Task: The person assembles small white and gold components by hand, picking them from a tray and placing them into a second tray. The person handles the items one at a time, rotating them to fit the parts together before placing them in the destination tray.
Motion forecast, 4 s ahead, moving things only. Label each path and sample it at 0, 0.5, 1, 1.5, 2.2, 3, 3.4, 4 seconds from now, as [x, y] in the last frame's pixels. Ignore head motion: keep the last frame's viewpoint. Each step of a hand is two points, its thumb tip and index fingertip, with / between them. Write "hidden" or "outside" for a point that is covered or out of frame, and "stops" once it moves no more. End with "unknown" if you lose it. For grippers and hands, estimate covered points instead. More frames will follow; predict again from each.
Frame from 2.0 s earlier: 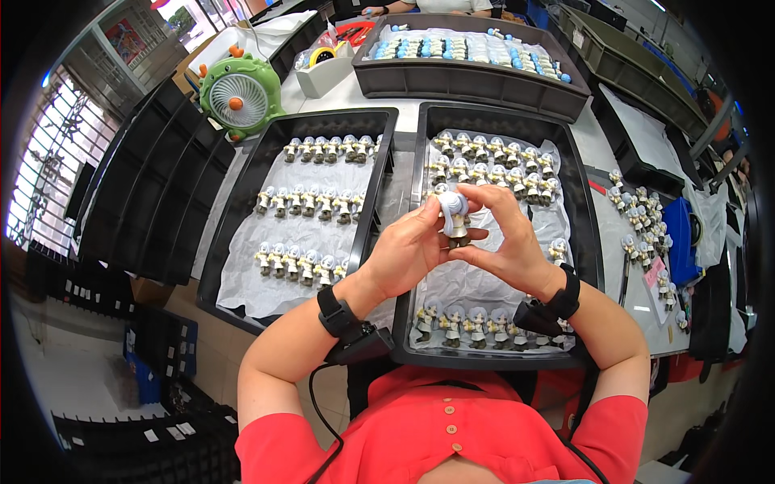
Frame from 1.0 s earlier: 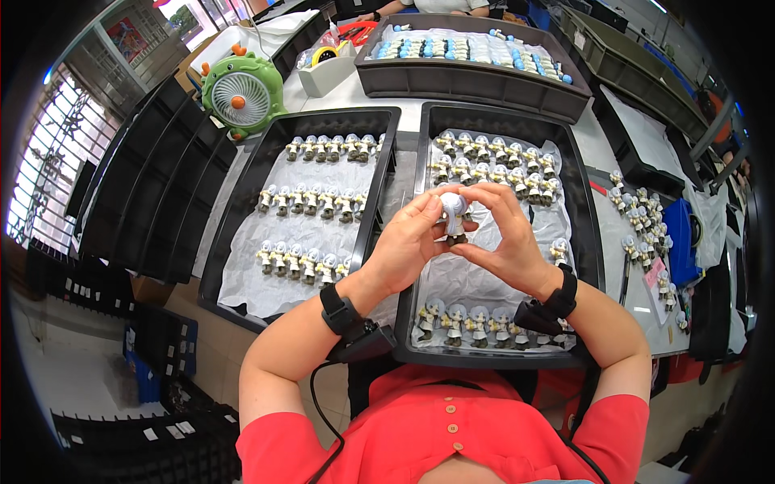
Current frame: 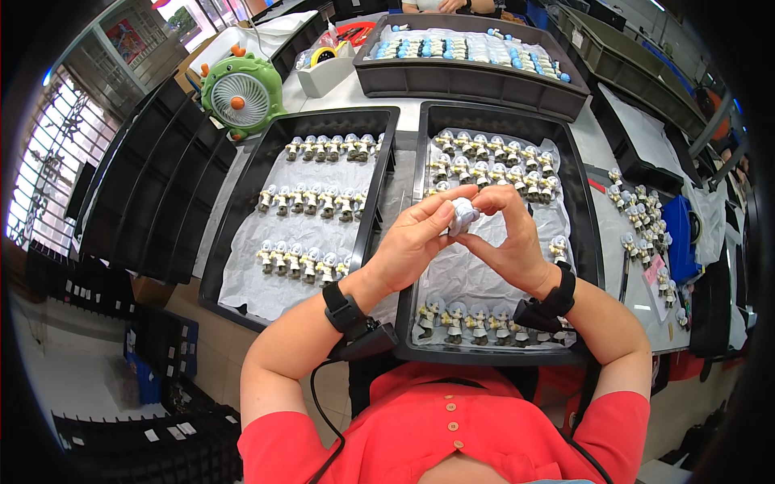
white and gold figurine: [461, 215] [454, 208] [458, 207] [454, 204] [375, 192] [254, 251] [255, 252] hidden
left hand: [450, 202]/[472, 188] [434, 190]/[455, 178] [461, 226]/[463, 188] [437, 194]/[444, 177] [386, 188]/[389, 155] [255, 252]/[259, 236] [252, 242]/[259, 230] [268, 270]/[278, 233]
right hand: [464, 236]/[476, 200] [462, 242]/[470, 195] [465, 232]/[470, 196] [463, 238]/[472, 207] [474, 222]/[471, 205] [474, 227]/[469, 215] stops

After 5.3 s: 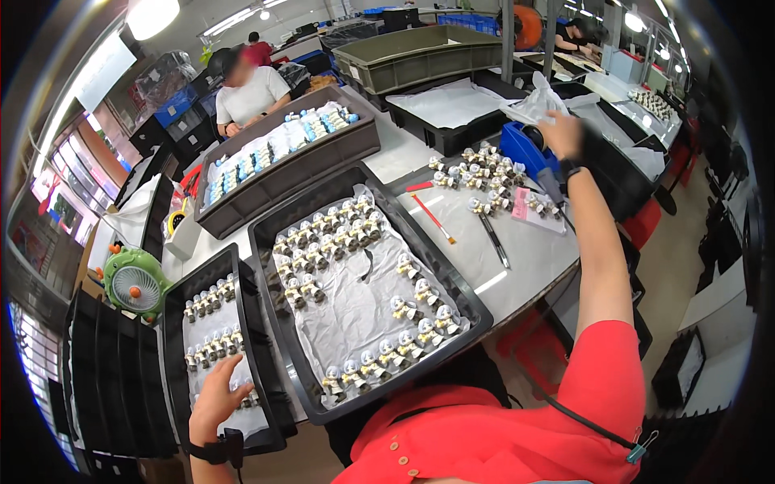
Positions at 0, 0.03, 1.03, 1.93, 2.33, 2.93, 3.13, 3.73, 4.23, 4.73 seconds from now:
white and gold figurine: [403, 310] [403, 310] [403, 310] [408, 310] [353, 320] [284, 299] [285, 305] [283, 306] [285, 306] [286, 312]
crumpled white liner sheet: [540, 104] [541, 104] [368, 139] [233, 269] [301, 254] [290, 268] stops
left hand: [250, 389]/[239, 359] [250, 390]/[240, 359] [340, 287]/[253, 210] [241, 277]/[235, 253] [327, 300]/[332, 278] [294, 296]/[293, 271] [291, 299]/[293, 276] [296, 302]/[286, 281] [290, 301]/[296, 276] [294, 299]/[299, 284]
right hand: [539, 124]/[549, 115] [546, 126]/[556, 117] [403, 59]/[375, 31] [406, 310]/[396, 281] [368, 320]/[354, 297] [313, 308]/[288, 271] [321, 318]/[285, 275] [321, 319]/[285, 268] [319, 329]/[285, 260] [321, 330]/[281, 271]

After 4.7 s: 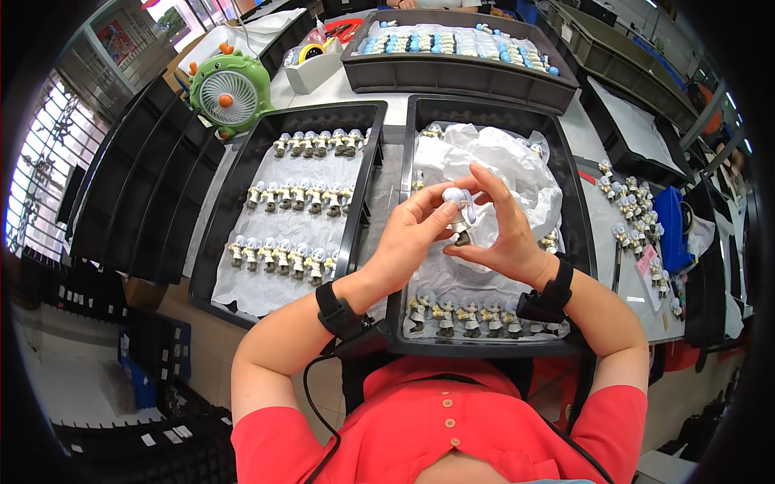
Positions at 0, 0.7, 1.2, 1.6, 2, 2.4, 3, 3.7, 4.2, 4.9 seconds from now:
white and gold figurine: [459, 215] [453, 211] [453, 219] [450, 211] [449, 209] [453, 207] [453, 204] [426, 232] [424, 251] [426, 251]
white and gold figurine: [470, 317] [470, 317] [470, 317] [470, 317] [470, 317] [470, 317] [470, 317] [466, 302] [470, 215] [463, 208]
left hand: [454, 203]/[459, 188] [439, 188]/[462, 185] [436, 188]/[469, 191] [429, 182]/[461, 180] [423, 180]/[456, 177] [429, 181]/[457, 173] [437, 182]/[455, 167] [450, 200]/[446, 200] [455, 209]/[465, 197] [452, 198]/[461, 207]
right hand: [453, 250]/[471, 167] [454, 245]/[468, 163] [453, 252]/[462, 167] [454, 245]/[465, 173] [455, 241]/[467, 193] [458, 237]/[469, 192] [456, 237]/[468, 187] [474, 306]/[468, 278] [480, 212]/[470, 187] [468, 244]/[457, 177]

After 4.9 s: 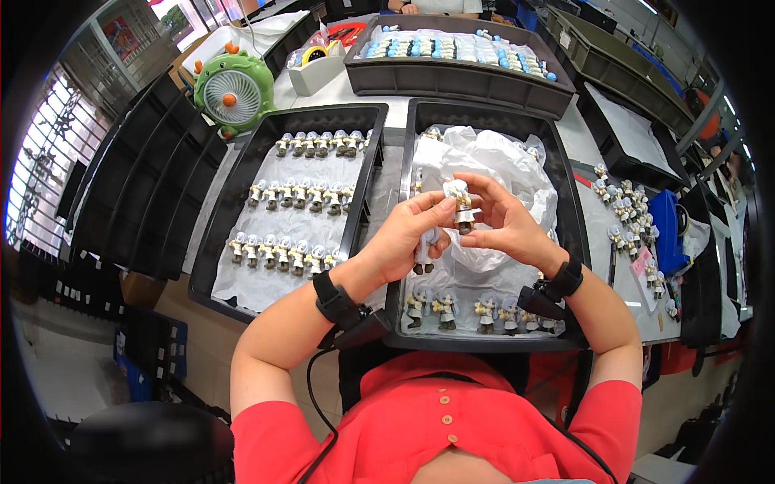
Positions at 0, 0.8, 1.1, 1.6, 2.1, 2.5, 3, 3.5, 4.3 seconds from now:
white and gold figurine: [424, 249] [426, 224] [426, 224] [421, 243] [421, 243] [421, 243] [420, 244] [425, 240] [415, 232]
white and gold figurine: [460, 206] [454, 204] [453, 207] [458, 203] [460, 204] [461, 205] [455, 204] [450, 206] [431, 205]
white and gold figurine: [444, 310] [444, 310] [444, 310] [444, 310] [444, 310] [444, 310] [444, 310] [444, 310] [457, 243]
left hand: [449, 196]/[458, 206] [469, 229]/[447, 179] [470, 226]/[448, 182] [456, 207]/[453, 179] [458, 207]/[457, 183] [462, 221]/[467, 183] [449, 196]/[464, 190] [427, 173]/[456, 192] [423, 177]/[435, 169]
right hand: [465, 241]/[455, 177] [458, 246]/[457, 177] [457, 246]/[457, 180] [461, 242]/[463, 177] [463, 236]/[471, 176] [462, 230]/[471, 175] [461, 236]/[463, 178] [456, 235]/[459, 188] [469, 248]/[458, 225]

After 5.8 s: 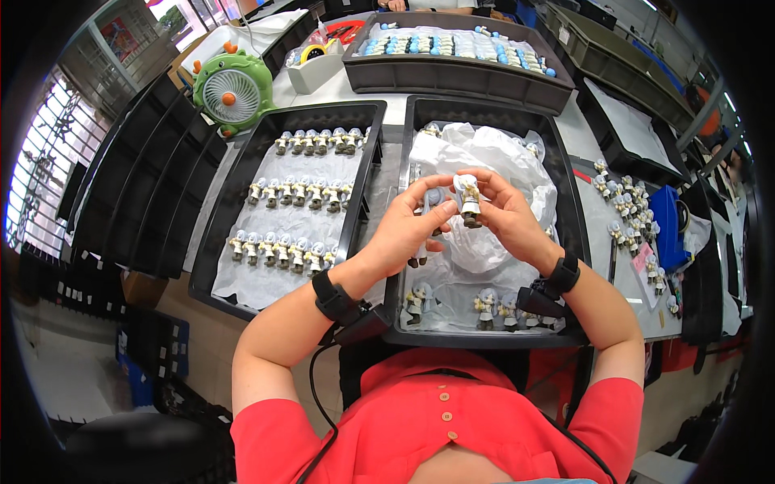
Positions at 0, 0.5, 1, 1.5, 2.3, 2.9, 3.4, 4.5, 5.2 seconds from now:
white and gold figurine: [418, 250] [416, 252] [415, 253] [414, 254] [424, 244] [414, 228] [411, 220] [209, 336] hidden
white and gold figurine: [434, 208] [432, 201] [431, 201] [431, 206] [440, 222] [426, 202] hidden hidden hidden
white and gold figurine: [467, 200] [466, 201] [461, 200] [464, 198] [452, 200] [434, 184] [419, 187] [199, 311] hidden
crumpled white liner sheet: [489, 169] [489, 169] [489, 169] [489, 169] [489, 169] [481, 191] [470, 194] [302, 314] [236, 263]
left hand: [457, 207]/[452, 184] [463, 212]/[451, 182] [458, 207]/[451, 176] [449, 195]/[451, 191] [448, 193]/[458, 182] [423, 168]/[428, 163] [433, 165]/[432, 164] [210, 327]/[215, 294] [174, 382]/[175, 369]
right hand: [471, 200]/[459, 173] [470, 202]/[459, 177] [474, 200]/[466, 175] [470, 208]/[470, 178] [466, 220]/[466, 189] [490, 184]/[503, 143] [496, 175]/[499, 168] [400, 197]/[395, 157] [334, 149]/[337, 143]

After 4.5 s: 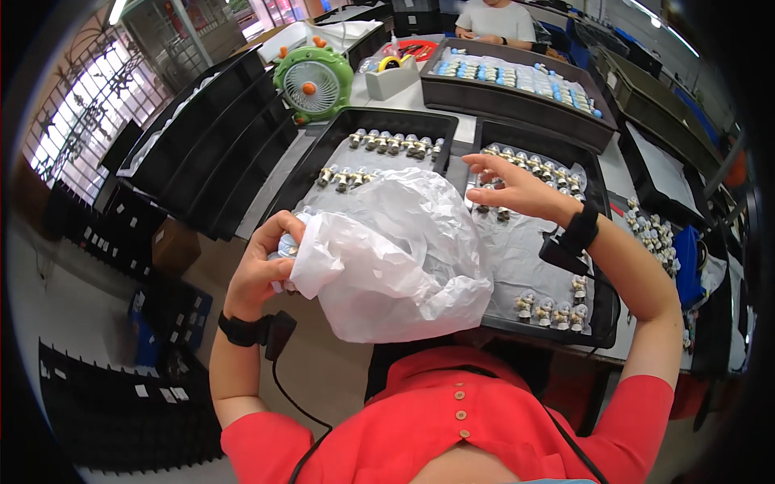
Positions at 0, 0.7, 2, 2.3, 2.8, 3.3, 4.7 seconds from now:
white and gold figurine: [283, 276] hidden [218, 223] [91, 156] hidden hidden hidden
white and gold figurine: [288, 246] hidden [221, 176] [99, 128] [263, 108] [319, 122] [345, 137]
crumpled white liner sheet: [397, 257] [334, 221] [322, 217] [250, 184] [337, 212] [370, 206] [362, 215]
left hand: [292, 265]/[298, 240] [211, 329]/[213, 318] [212, 163]/[218, 158] [101, 91]/[121, 81] [281, 109]/[268, 106] [333, 135]/[326, 124] [357, 152]/[352, 139]
right hand: [470, 195]/[466, 164] [416, 147]/[417, 144] [366, 109]/[363, 109] outside/[338, 16] [401, 102]/[404, 103] [435, 112]/[438, 101] [381, 127]/[364, 117]

